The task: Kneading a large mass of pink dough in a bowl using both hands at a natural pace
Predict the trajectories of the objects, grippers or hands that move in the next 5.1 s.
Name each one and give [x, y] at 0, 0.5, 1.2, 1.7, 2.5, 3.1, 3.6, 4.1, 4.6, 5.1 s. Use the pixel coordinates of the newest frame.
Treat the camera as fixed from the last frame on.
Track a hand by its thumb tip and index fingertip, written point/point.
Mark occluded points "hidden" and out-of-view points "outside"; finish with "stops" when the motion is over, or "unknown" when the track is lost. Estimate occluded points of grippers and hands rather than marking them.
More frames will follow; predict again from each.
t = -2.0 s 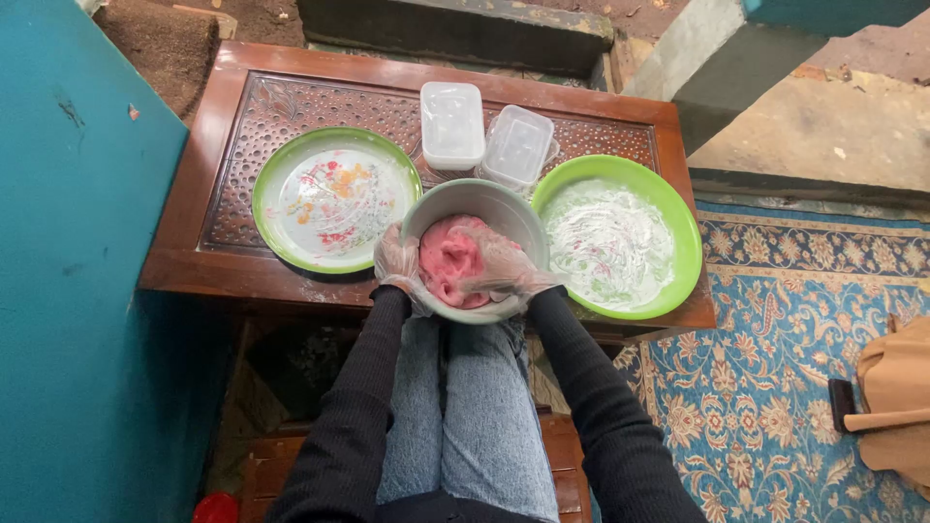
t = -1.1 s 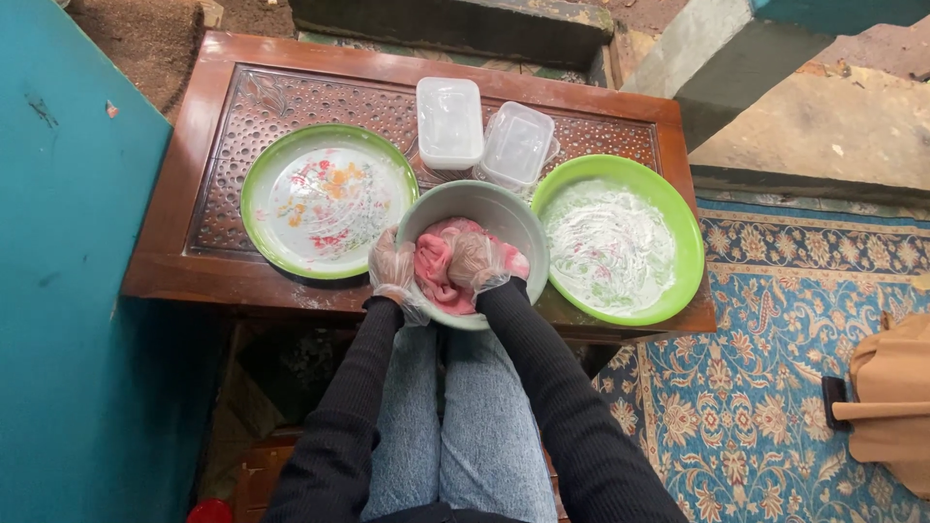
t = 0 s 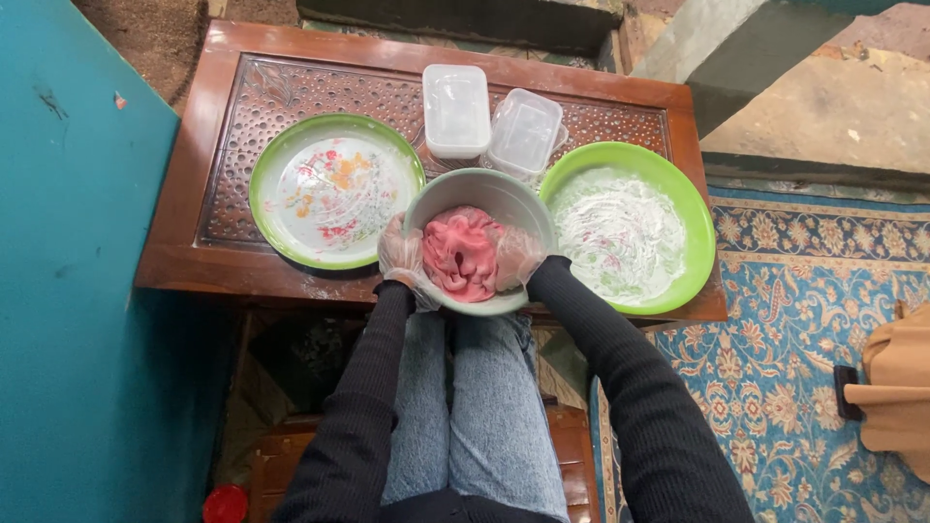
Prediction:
right hand: [483, 282]/[483, 226] [503, 253]/[508, 260] [515, 274]/[496, 235] [492, 240]/[500, 243] [495, 278]/[496, 270] [447, 275]/[453, 256] [448, 269]/[458, 201] [433, 231]/[465, 214] [456, 296]/[463, 283] [459, 291]/[464, 287]

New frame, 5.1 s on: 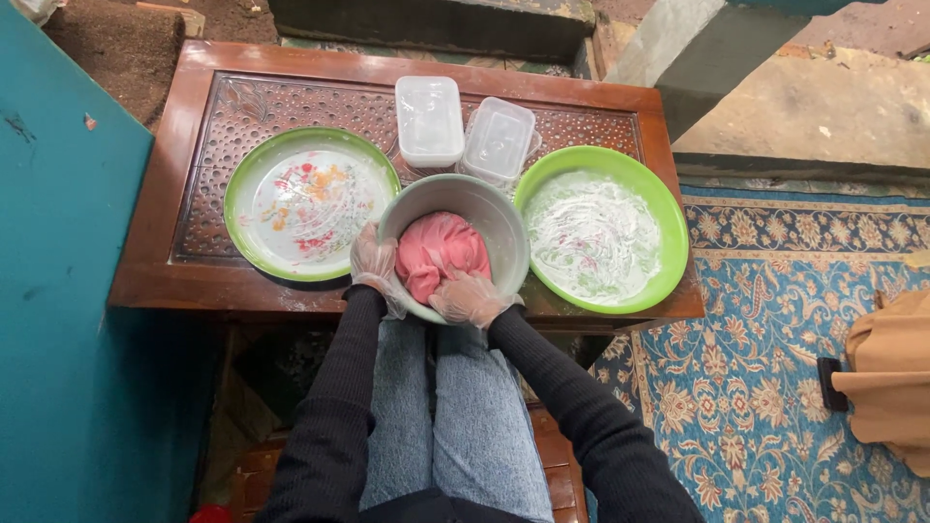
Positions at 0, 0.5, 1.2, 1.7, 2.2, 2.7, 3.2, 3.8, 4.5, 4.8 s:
right hand: [431, 300]/[438, 295] [418, 289]/[426, 273] [421, 282]/[412, 222] [421, 246]/[429, 244] [429, 270]/[430, 253] [429, 306]/[424, 297] [418, 292]/[425, 268] [448, 294]/[457, 238] [449, 250]/[452, 254] [452, 300]/[456, 264]

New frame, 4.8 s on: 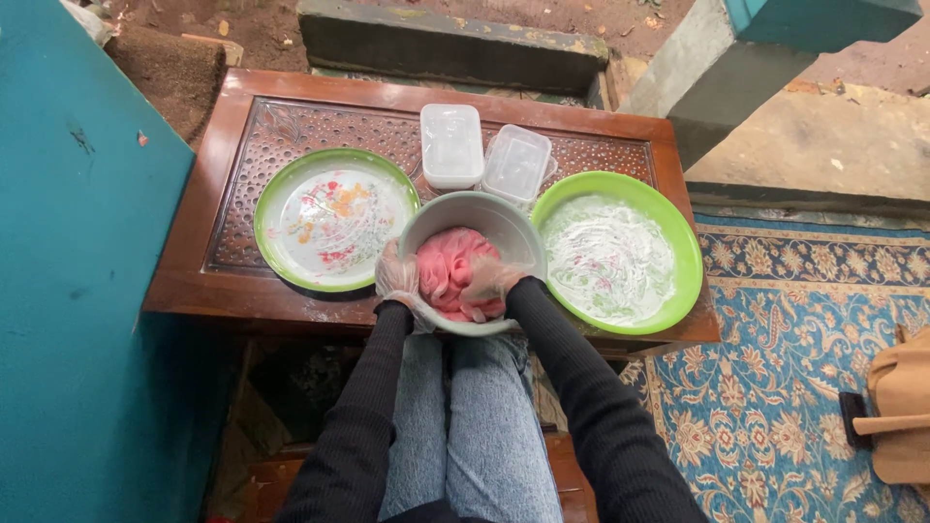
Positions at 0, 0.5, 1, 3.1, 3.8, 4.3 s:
left hand: [406, 259]/[406, 244] [413, 256]/[412, 239] [410, 260]/[405, 242] [403, 273]/[401, 250] [405, 275]/[398, 253] [410, 275]/[394, 264]
right hand: [469, 313]/[473, 279] [430, 300]/[422, 258] [427, 283]/[423, 274] [461, 302]/[470, 288] [468, 269]/[478, 266] [422, 308]/[452, 245]

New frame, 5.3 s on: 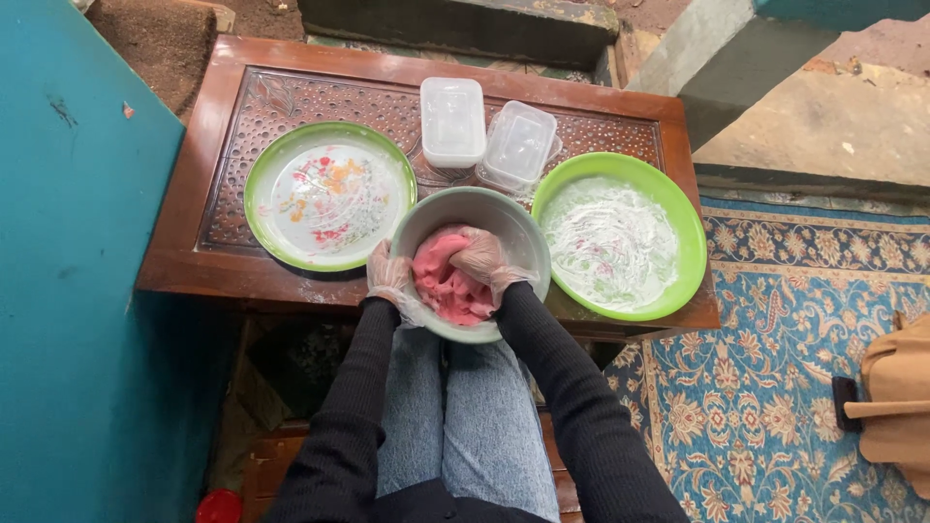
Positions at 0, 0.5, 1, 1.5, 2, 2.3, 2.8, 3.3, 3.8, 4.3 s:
pink dough: [453, 275] [454, 264] [460, 260] [464, 257] [453, 268] [459, 263] [454, 262] [465, 267] [466, 279] [459, 273]
left hand: [408, 261]/[403, 255] [388, 236]/[399, 247] [397, 244]/[405, 247] [399, 237]/[406, 248] [395, 254]/[397, 247] [401, 252]/[403, 250] [404, 264]/[401, 254] [402, 258]/[403, 248] [409, 269]/[412, 257] [403, 267]/[406, 256]
right hand: [451, 256]/[448, 244] [470, 231]/[471, 225] [446, 293]/[444, 267] [435, 289]/[448, 285] [461, 282]/[456, 254] [449, 283]/[433, 235] [452, 247]/[444, 244] [459, 259]/[454, 220] [479, 270]/[475, 232] [445, 280]/[451, 227]

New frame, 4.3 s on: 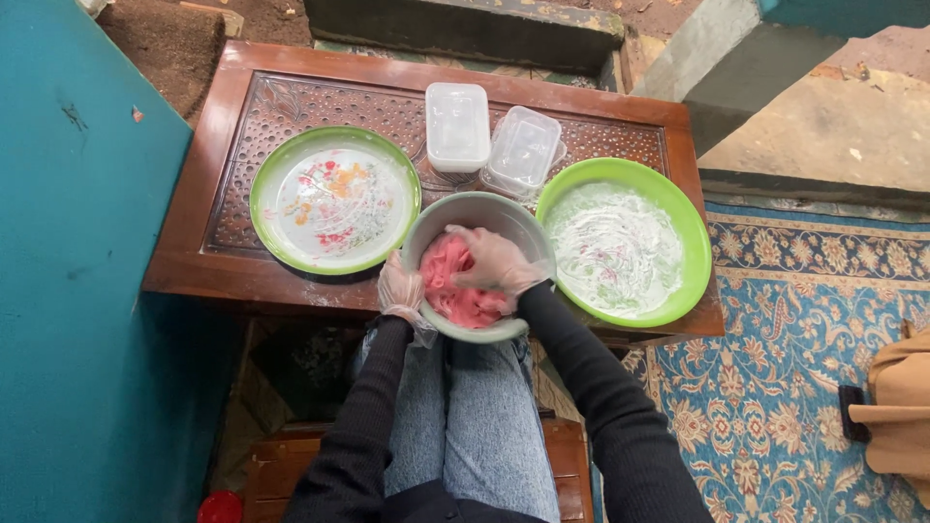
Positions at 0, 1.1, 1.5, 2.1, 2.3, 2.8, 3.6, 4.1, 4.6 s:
left hand: [407, 274]/[410, 262] [413, 276]/[410, 265] [413, 277]/[413, 264] [412, 273]/[411, 264] [414, 272]/[412, 262] [408, 273]/[407, 259] [411, 273]/[412, 266] [406, 275]/[410, 265] [406, 251]/[412, 258]
right hand: [449, 287]/[455, 234] [495, 318]/[498, 267] [501, 277]/[497, 255] [502, 287]/[503, 253] [498, 286]/[504, 262] [475, 296]/[487, 271] [459, 297]/[480, 287] [478, 310]/[489, 307] [445, 298]/[457, 302]

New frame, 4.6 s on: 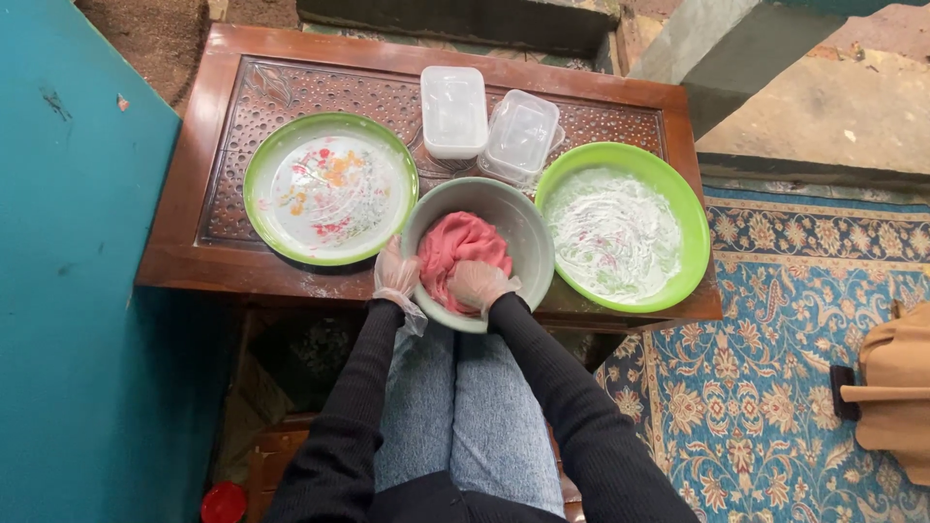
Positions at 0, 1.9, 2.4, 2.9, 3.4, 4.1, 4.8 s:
left hand: [405, 236]/[411, 244] [406, 259]/[403, 250] [406, 264]/[400, 253] [403, 266]/[399, 251] [406, 267]/[401, 258] [494, 286]/[483, 262] [509, 295]/[503, 295]
right hand: [444, 283]/[457, 287] [469, 246]/[460, 255] [479, 281]/[477, 284] [473, 265]/[470, 275] [430, 280]/[438, 285] [532, 223]/[481, 211] [533, 226]/[496, 223]

